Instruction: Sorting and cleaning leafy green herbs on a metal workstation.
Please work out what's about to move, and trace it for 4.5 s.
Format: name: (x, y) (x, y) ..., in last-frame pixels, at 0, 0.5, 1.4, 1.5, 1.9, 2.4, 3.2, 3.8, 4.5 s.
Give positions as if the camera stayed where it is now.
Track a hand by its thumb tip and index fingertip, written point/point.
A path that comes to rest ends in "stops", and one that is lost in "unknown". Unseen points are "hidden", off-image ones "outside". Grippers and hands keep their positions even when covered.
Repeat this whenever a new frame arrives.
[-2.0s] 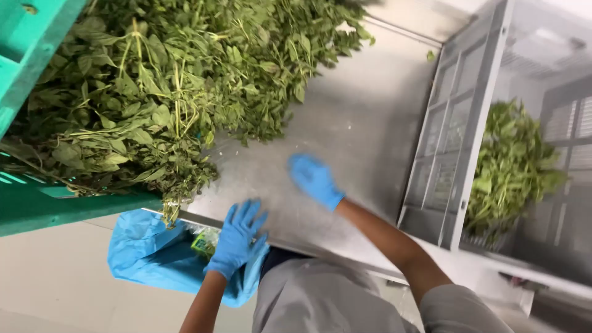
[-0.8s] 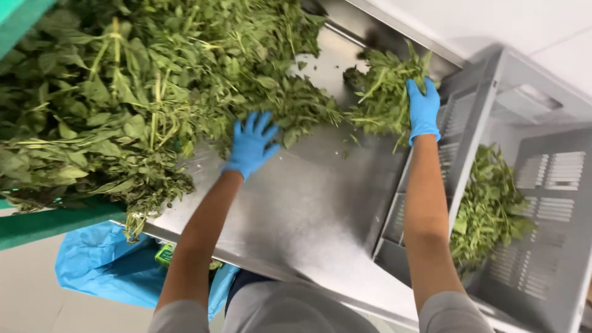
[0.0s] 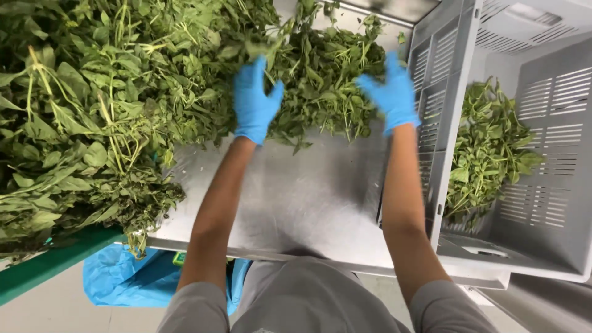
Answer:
loose bunch of green herbs: (331, 79) (350, 79) (326, 58) (334, 48) (336, 62) (323, 104) stops
broad-leaved herb sprig: hidden hidden hidden hidden hidden hidden (299, 164) (308, 154) (328, 206)
left hand: (282, 83)/(269, 56) (263, 92)/(251, 49) (272, 69)/(272, 52) (276, 46)/(270, 23) (260, 57)/(256, 39) (263, 129)/(272, 111) (243, 145)/(235, 135) (287, 179)/(282, 177) (298, 224)/(299, 216)
right hand: (354, 79)/(390, 46) (361, 57)/(361, 44) (353, 66)/(367, 39) (373, 42)/(392, 14) (413, 33)/(422, 19) (299, 135)/(318, 122) (357, 155)/(352, 131) (332, 204)/(335, 194) (328, 204)/(327, 199)

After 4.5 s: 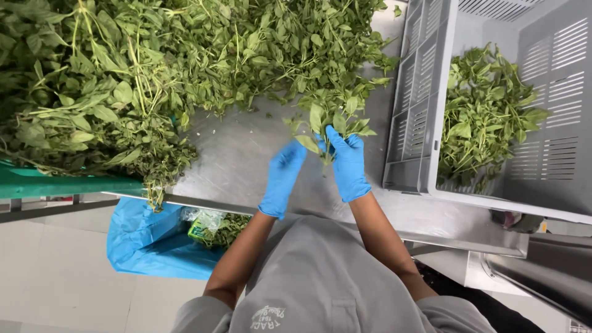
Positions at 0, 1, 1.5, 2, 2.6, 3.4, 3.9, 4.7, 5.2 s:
broad-leaved herb sprig: (330, 125) (327, 128) (327, 135) (358, 133) (351, 132) (335, 162) (393, 137) (349, 146) (342, 122)
left hand: (303, 154)/(305, 149) (303, 128)/(313, 117) (318, 147)/(317, 139) (346, 182)/(347, 172) (325, 133)/(325, 123) (331, 144)/(323, 140) (356, 164)/(350, 156) (335, 123)/(339, 110) (329, 113)/(330, 100)
right hand: (331, 130)/(331, 126) (324, 133)/(321, 128) (327, 142)/(325, 145) (371, 128)/(370, 124) (371, 132)/(368, 123) (333, 154)/(337, 148) (416, 122)/(411, 121) (390, 127)/(388, 118) (351, 152)/(355, 139)

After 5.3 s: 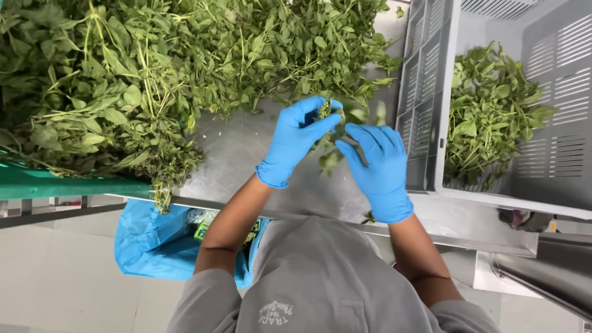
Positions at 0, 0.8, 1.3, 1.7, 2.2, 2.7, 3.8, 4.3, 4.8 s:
broad-leaved herb sprig: (340, 130) (345, 145) (354, 148) (355, 156) (381, 146) (372, 151) (388, 147) (370, 137) (355, 156)
left hand: (336, 117)/(337, 105) (332, 144)/(348, 126) (346, 129)/(351, 113) (350, 143)/(352, 134) (366, 172)/(368, 167) (363, 154)/(366, 138) (379, 200)/(375, 165) (355, 141)/(350, 139) (354, 148)/(342, 143)
right hand: (344, 142)/(349, 129) (353, 145)/(357, 137) (359, 146)/(364, 137) (364, 148)/(362, 142) (394, 147)/(396, 144) (375, 151)/(379, 137) (392, 144)/(399, 140) (371, 143)/(383, 127) (367, 149)/(360, 143)

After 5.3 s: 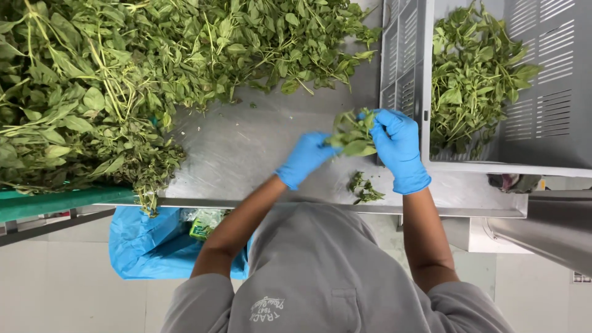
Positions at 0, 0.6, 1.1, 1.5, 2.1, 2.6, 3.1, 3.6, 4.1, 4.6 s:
broad-leaved herb sprig: (354, 132) (354, 124) (338, 132) (373, 141) (475, 44) hidden hidden hidden hidden hidden
bushy herb sprig: hidden hidden hidden hidden hidden (268, 30) (308, 89) (329, 101) (333, 117) (337, 163)
left hand: (338, 142)/(338, 143) (343, 124)/(343, 113) (328, 132)/(328, 124) (333, 175)/(337, 175) (265, 69)/(261, 57) (256, 74)/(252, 63) (302, 132)/(299, 124) (296, 124)/(294, 118) (314, 101)/(328, 92) (321, 157)/(322, 152)
right hand: (372, 128)/(367, 125) (363, 118)/(364, 108) (343, 135)/(344, 124) (384, 147)/(388, 149) (463, 73)/(476, 61) (325, 120)/(330, 109) (320, 103)/(320, 98) (342, 116)/(339, 106) (348, 119)/(346, 107) (340, 158)/(341, 148)

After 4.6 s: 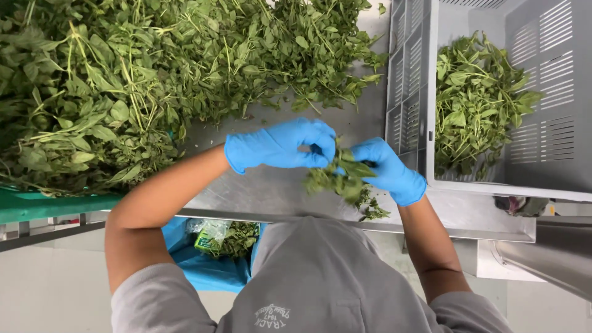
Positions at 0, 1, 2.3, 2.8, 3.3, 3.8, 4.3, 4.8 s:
bushy herb sprig: (340, 174) (369, 157) (371, 175) (362, 168) (370, 182) (374, 161) (344, 138) (334, 157)
left hand: (325, 167)/(326, 163) (364, 151)/(358, 139) (334, 162)/(332, 175) (346, 140)/(349, 133) (342, 158)/(347, 152) (339, 143)/(350, 131) (329, 136)/(334, 125) (330, 161)/(327, 156)
right hand: (343, 170)/(344, 161) (372, 157)/(372, 160) (361, 184)/(360, 178) (368, 165)/(363, 155) (367, 175)/(363, 171) (391, 154)/(385, 149) (385, 139)/(391, 138) (341, 155)/(341, 147)

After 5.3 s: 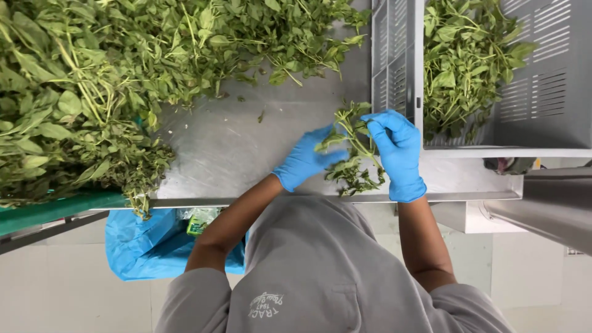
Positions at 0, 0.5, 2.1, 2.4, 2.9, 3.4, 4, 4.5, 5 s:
loose bunch of green herbs: (301, 35) (301, 35) (301, 35) (301, 35) (301, 35) (264, 11) (270, 61) (274, 65) (274, 65)
bushy herb sprig: (352, 131) (332, 123) (476, 57) (469, 51) hidden hidden hidden hidden hidden
small herb sprig: hidden hidden hidden hidden hidden hidden (273, 127) (265, 115) (309, 116)
left hand: (346, 153)/(346, 129) (319, 120)/(318, 108) (333, 174)/(334, 147) (294, 147)/(288, 137) (279, 125)/(270, 103) (241, 73)/(236, 65) (253, 108)/(247, 90) (260, 135)/(256, 132) (282, 152)/(284, 144)
right hand: (369, 127)/(366, 121) (362, 155)/(363, 149) (497, 74)/(532, 58) (363, 113)/(364, 103) (340, 91)/(351, 79) (281, 101)/(274, 89) (317, 83)/(310, 73) (300, 129)/(302, 121) (308, 135)/(310, 123)

